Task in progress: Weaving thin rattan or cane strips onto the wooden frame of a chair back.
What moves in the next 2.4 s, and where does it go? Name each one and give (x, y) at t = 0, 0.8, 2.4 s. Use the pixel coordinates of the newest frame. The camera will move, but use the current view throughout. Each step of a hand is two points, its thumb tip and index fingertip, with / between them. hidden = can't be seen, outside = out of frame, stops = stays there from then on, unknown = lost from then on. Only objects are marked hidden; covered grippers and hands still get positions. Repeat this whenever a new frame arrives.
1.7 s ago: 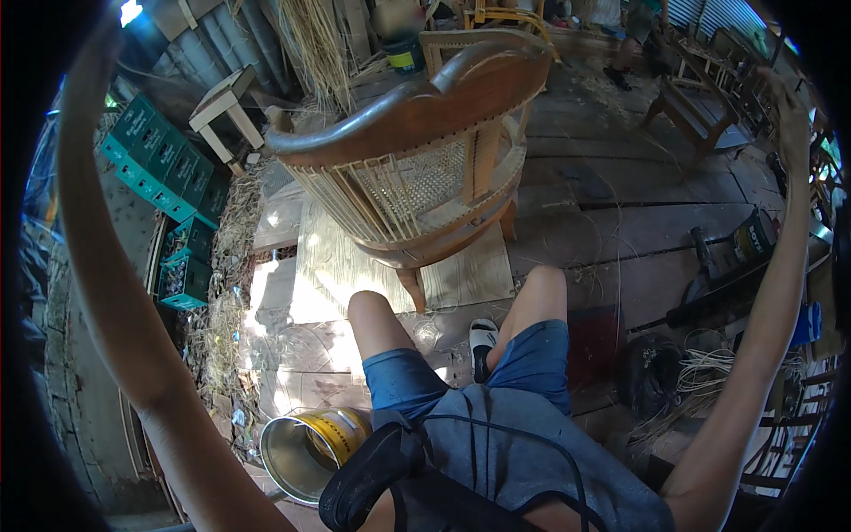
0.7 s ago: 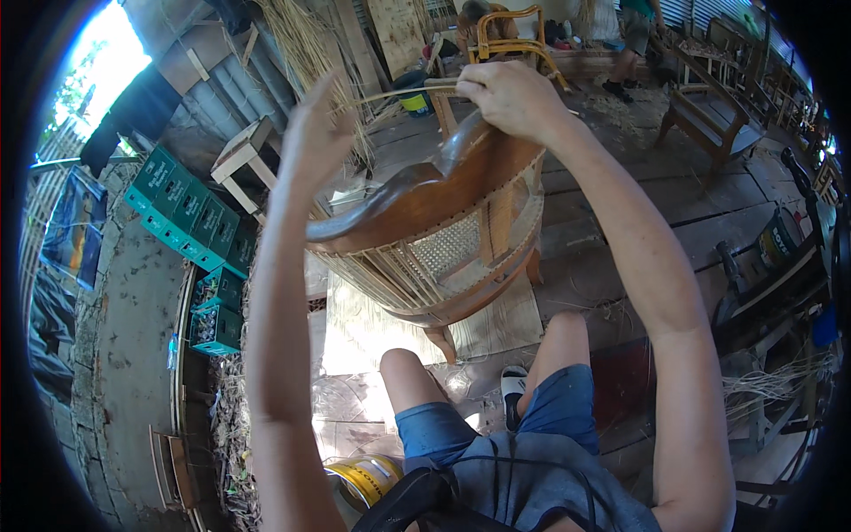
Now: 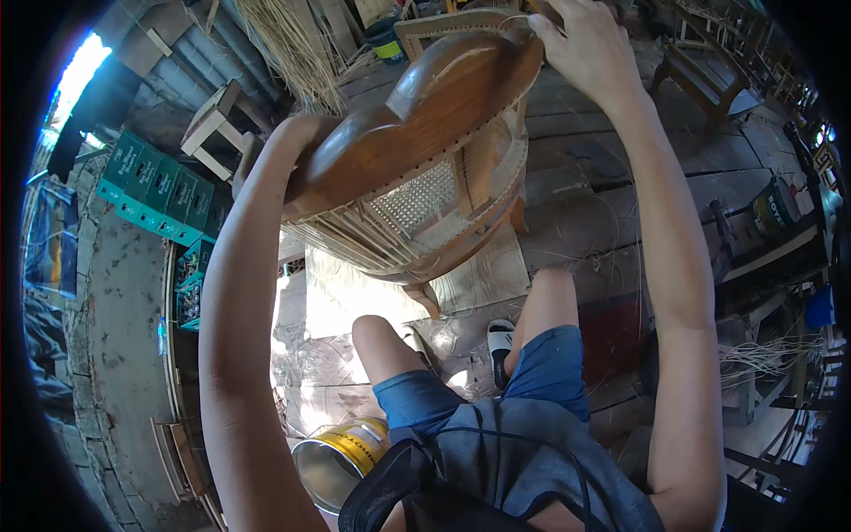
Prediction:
long thin rattan strip: (516, 17) (354, 48) (248, 42)

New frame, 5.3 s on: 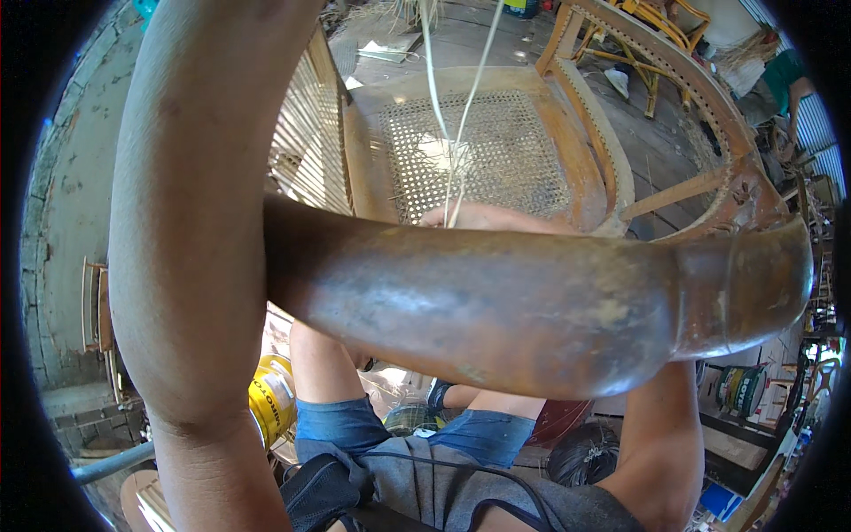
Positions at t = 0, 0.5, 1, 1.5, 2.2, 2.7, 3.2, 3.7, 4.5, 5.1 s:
long thin rattan strip: (465, 117) (470, 137) (485, 127) (446, 300) (480, 369) (432, 367) (470, 415) (420, 295) (513, 310) (541, 358)
right hand: (402, 192)/(399, 200) (533, 245)/(519, 255) (618, 265)/(601, 276) (485, 313)/(469, 329) (538, 519)/(544, 514) (450, 421)/(449, 417) (514, 461)/(520, 446) (421, 296)/(412, 296) (530, 322)/(519, 317) (545, 270)/(560, 247)

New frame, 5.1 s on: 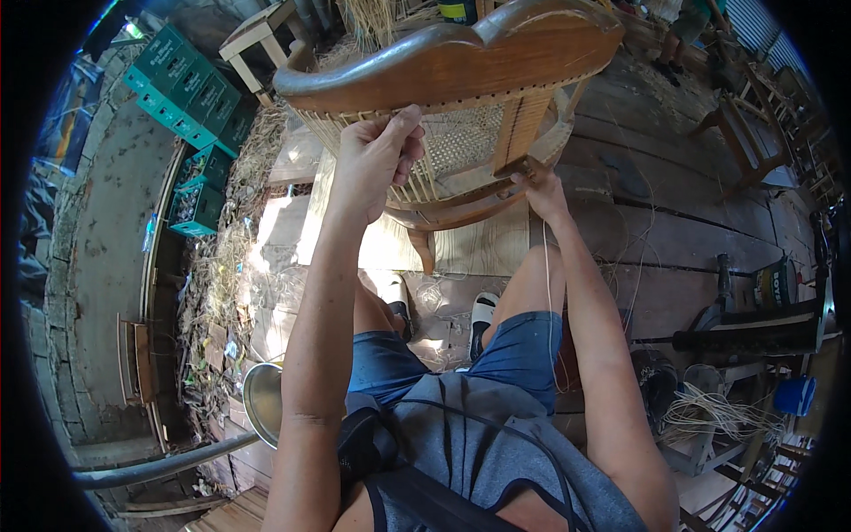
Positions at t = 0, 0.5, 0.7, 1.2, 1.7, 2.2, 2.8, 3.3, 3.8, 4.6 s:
long thin rattan strip: (545, 253) (550, 252) (549, 249) (547, 249) (554, 248) (578, 248) (691, 309) (649, 354) (646, 335) (669, 324)
left hand: (413, 106)/(417, 134) (408, 122)/(410, 150) (411, 139)/(410, 164) (439, 227)/(439, 238) (441, 208)/(441, 221) (484, 218)/(482, 214) (566, 306)/(568, 303) (545, 443)/(552, 438) (517, 452)/(519, 447) (526, 450)/(534, 446)
right hand: (517, 174)/(524, 157) (521, 178)/(518, 161) (521, 181)/(518, 166) (521, 175)/(521, 162) (521, 177)/(524, 161) (642, 268)/(637, 262) (778, 322)/(777, 321) (720, 259)/(714, 252) (708, 200)/(712, 184) (733, 175)/(733, 172)

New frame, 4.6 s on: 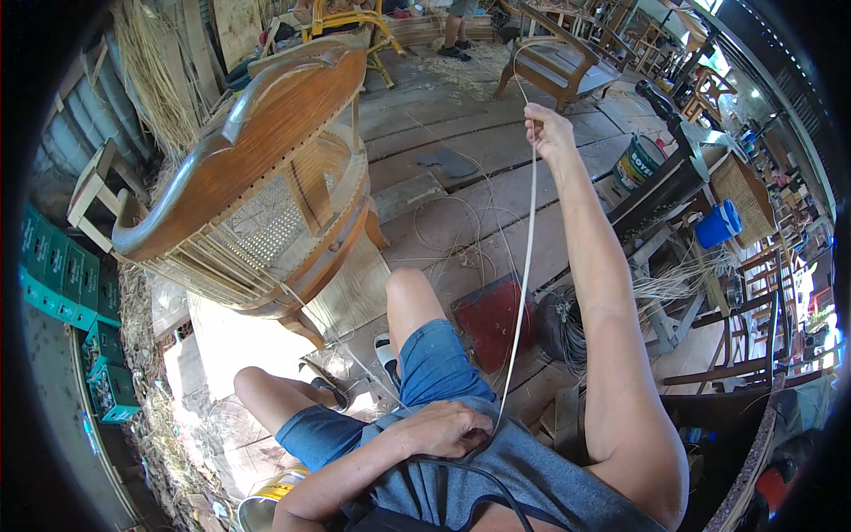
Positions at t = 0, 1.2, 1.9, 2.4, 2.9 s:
long thin rattan strip: (527, 266) (353, 322) (335, 330) (342, 339) (340, 340)
left hand: (481, 441)/(487, 434) (386, 326)/(401, 337) (375, 350)/(392, 359) (374, 360)/(397, 371) (377, 363)/(397, 370)
right hand: (524, 110)/(523, 107) (310, 288)/(314, 299) (301, 293)/(301, 298) (299, 287)/(304, 296) (293, 285)/(300, 296)

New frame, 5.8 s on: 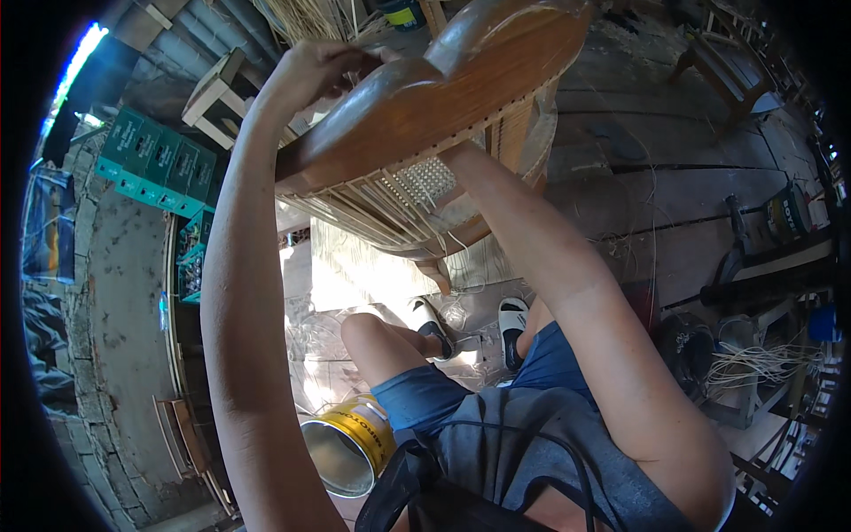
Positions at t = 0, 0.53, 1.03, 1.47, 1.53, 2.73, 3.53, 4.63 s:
long thin rattan strip: (441, 242) (440, 219) (438, 232) (429, 215) (430, 214) (437, 242) (446, 243) (403, 227)
left hand: (361, 65)/(366, 63) (354, 66)/(368, 49) (249, 22)/(260, 20) (227, 26)/(242, 30) (219, 24)/(236, 27) (355, 44)/(344, 82) (338, 50)/(351, 86) (309, 38)/(336, 41)
right hand: (379, 113)/(370, 96) (406, 113)/(374, 97) (425, 189)/(426, 187) (422, 170)/(430, 179) (416, 171)/(426, 177) (453, 212)/(456, 212) (457, 238)/(457, 246) (468, 211)/(454, 239)

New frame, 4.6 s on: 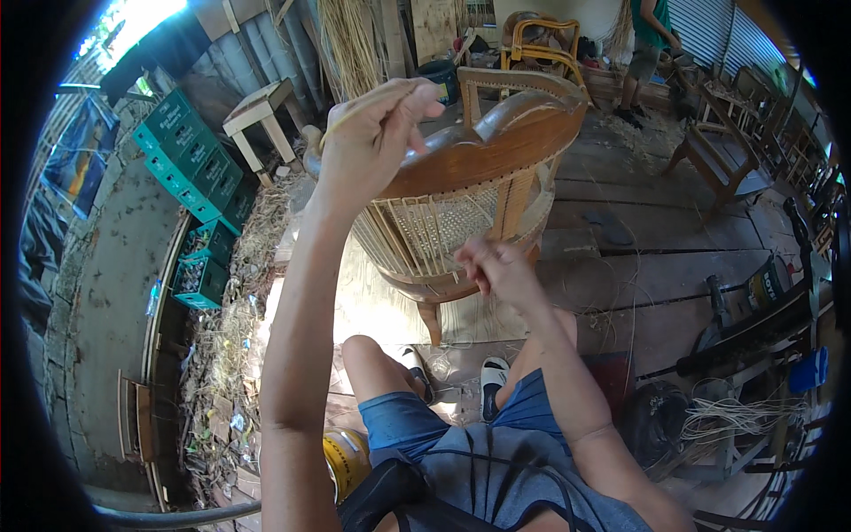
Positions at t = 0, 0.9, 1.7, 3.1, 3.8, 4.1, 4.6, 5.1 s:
long thin rattan strip: (436, 233) (487, 178) (418, 145) (422, 101) (435, 106) (433, 103) (436, 111) (439, 115)
left hand: (423, 93)/(429, 99) (343, 27)/(333, 10) (420, 221)/(433, 208) (411, 140)/(423, 137) (421, 147)/(434, 133) (412, 147)/(427, 130) (420, 151)/(425, 142) (413, 144)/(430, 140)
right hand: (479, 239)/(463, 263) (608, 363)/(594, 372) (398, 19)/(389, 30) (450, 53)/(471, 69) (451, 59)/(467, 76) (450, 59)/(463, 73) (453, 61)/(467, 69) (453, 61)/(464, 77)

